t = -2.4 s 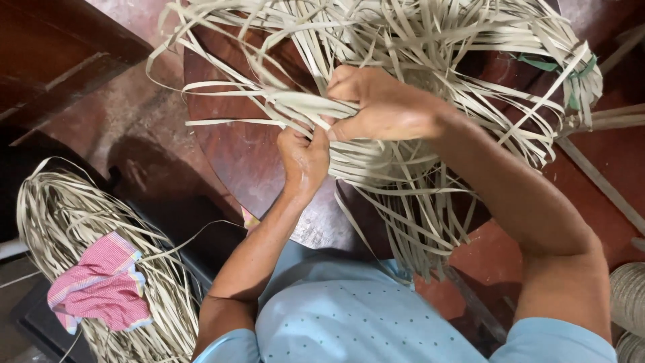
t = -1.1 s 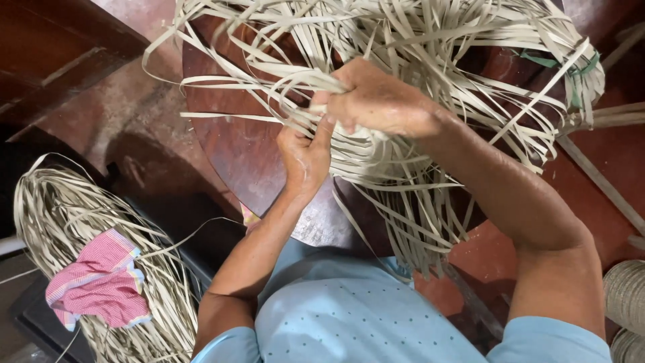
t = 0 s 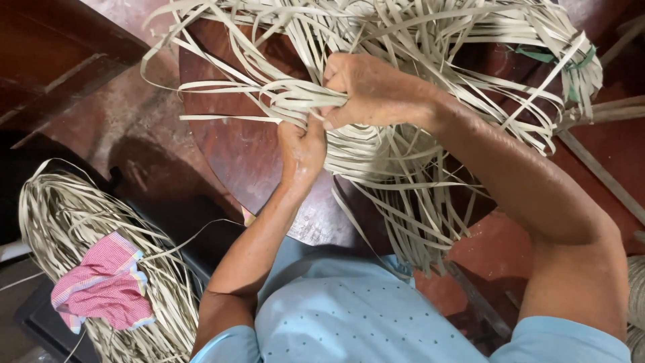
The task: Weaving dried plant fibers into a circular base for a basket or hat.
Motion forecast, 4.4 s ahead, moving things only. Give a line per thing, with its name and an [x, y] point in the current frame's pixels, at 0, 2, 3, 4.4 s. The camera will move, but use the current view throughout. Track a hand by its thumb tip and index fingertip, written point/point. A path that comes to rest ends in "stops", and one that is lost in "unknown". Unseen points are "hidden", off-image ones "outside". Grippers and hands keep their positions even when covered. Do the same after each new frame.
woven straw base with long loose strands: [373, 137] [362, 137] [361, 137] [388, 131]
left hand: [318, 106]/[315, 133] [319, 106]/[295, 100] [309, 90]/[315, 88] [336, 164]/[346, 151]
right hand: [322, 125]/[324, 92] [341, 135]/[347, 147] [389, 172]/[390, 176] [387, 175]/[381, 156]

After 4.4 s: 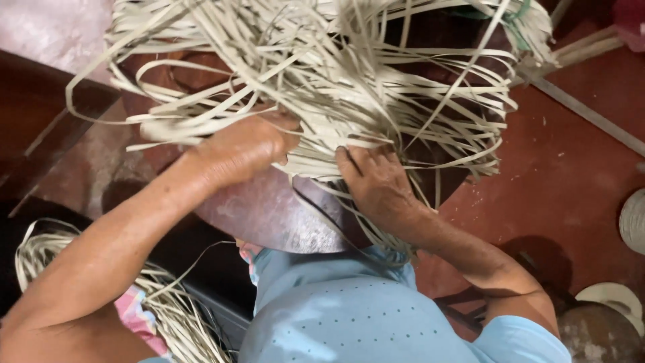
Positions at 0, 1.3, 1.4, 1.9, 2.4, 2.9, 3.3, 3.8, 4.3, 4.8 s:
woven straw base with long loose strands: [338, 126] [341, 110] [332, 116] [318, 132] [327, 125] [334, 123] [327, 126] [316, 132] [322, 119] [294, 137]
single dried fiber strip: hidden hidden hidden hidden hidden hidden hidden [186, 115] [48, 233] [129, 192]
left hand: [293, 169]/[300, 154] [301, 103]/[340, 79] [314, 186]/[326, 159] [242, 92]/[66, 63] [138, 128]/[75, 106] [204, 131]/[216, 128] [186, 51]/[193, 56] [198, 113]/[192, 108] outside [233, 240]/[216, 243]
right hand: [349, 169]/[338, 151] [349, 171]/[336, 151] [344, 171]/[337, 152] [326, 165]/[341, 144] [344, 156]/[367, 170] [346, 162]/[372, 174] [335, 167]/[363, 181] [254, 139]/[233, 107] [254, 136]/[241, 87] [252, 202]/[256, 202]

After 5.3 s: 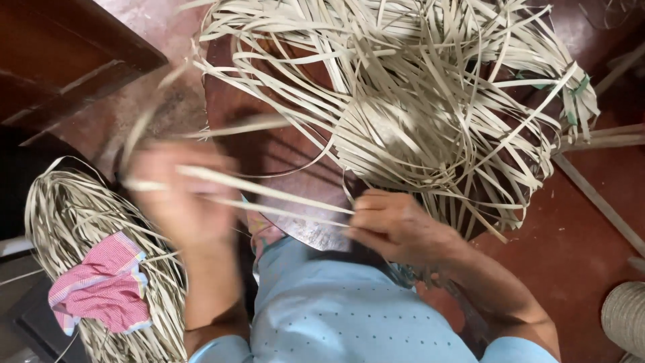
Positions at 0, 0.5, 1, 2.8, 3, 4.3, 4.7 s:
single dried fiber strip: [232, 182] [315, 155] [316, 151] [335, 138] [324, 156] [345, 137] [344, 115]
left hand: [165, 157]/[177, 166] [312, 156]/[324, 155] [290, 121]/[297, 126] [323, 223]/[335, 201] [287, 175]/[293, 174] [300, 152]/[306, 154] [328, 132]/[329, 129]
right hand: [348, 231]/[362, 237] [471, 237]/[466, 188] [357, 203]/[352, 220] outside/[436, 18] outside/[427, 12] unknown

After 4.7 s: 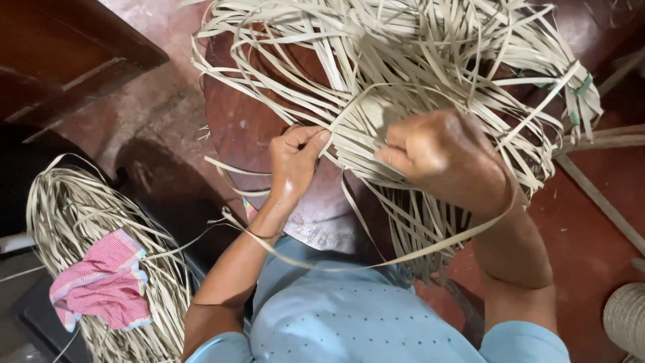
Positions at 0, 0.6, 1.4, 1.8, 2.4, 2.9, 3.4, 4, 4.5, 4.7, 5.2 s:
left hand: [327, 133]/[328, 130] [324, 139]/[322, 149] [323, 136]/[323, 135] [335, 136]/[329, 144] [329, 132]/[332, 142] [336, 129]/[336, 126] [331, 132]/[330, 143] [335, 127]/[328, 141] [333, 124]/[330, 139] [334, 122]/[327, 133] [341, 125]/[340, 135]
right hand: [383, 137]/[417, 165] [328, 140]/[327, 141] [326, 121]/[326, 126] [319, 119]/[322, 123] [337, 145]/[341, 148] [355, 135]/[361, 138] [348, 124]/[335, 126] [334, 110]/[328, 116] [314, 95]/[324, 94] [321, 109]/[326, 115] [353, 147]/[352, 142]

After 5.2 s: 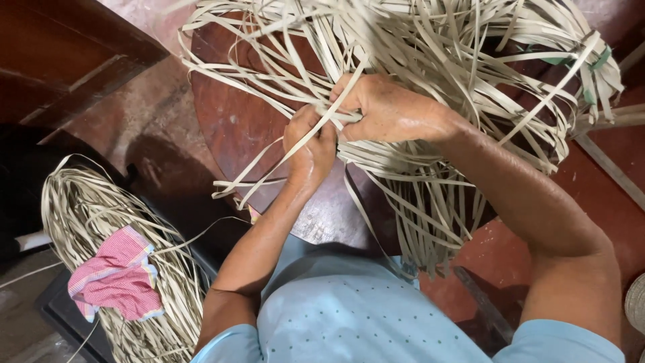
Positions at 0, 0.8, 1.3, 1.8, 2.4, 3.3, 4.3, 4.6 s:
woven straw base with long loose strands: [383, 133] [375, 138] [370, 139] [370, 137] [373, 137] [375, 140] stops
left hand: [330, 116]/[329, 127] [322, 124]/[322, 131] [314, 120]/[311, 140] [325, 123]/[326, 108] [329, 122]/[311, 146] [322, 117]/[325, 130] [323, 113]/[323, 131] [318, 116]/[324, 130]
right hand: [338, 140]/[338, 135] [344, 142]/[351, 142] [319, 113]/[314, 124] [288, 114]/[285, 104] [302, 106]/[309, 101] [366, 118]/[362, 128] [346, 148]/[344, 139] [317, 105]/[316, 123]

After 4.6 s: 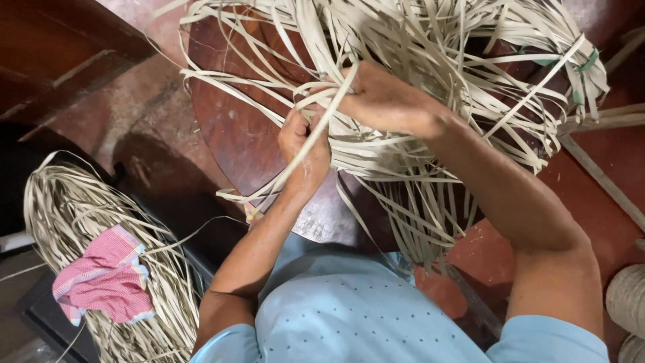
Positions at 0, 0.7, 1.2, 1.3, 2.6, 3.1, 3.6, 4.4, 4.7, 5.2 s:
left hand: [320, 110]/[325, 124] [329, 111]/[321, 119] [326, 110]/[322, 102] [325, 108]/[323, 115] [332, 107]/[329, 111] [323, 110]/[322, 109] [334, 106]/[340, 116] [318, 100]/[312, 126] [329, 103]/[330, 108] [333, 109]/[328, 113]
right hand: [319, 98]/[318, 117] [314, 98]/[309, 96] [309, 94]/[337, 99] [309, 93]/[336, 99] [347, 110]/[355, 114] [333, 119]/[325, 118] [326, 106]/[332, 123] [347, 85]/[350, 86] [338, 125]/[343, 112] [342, 236]/[335, 235]

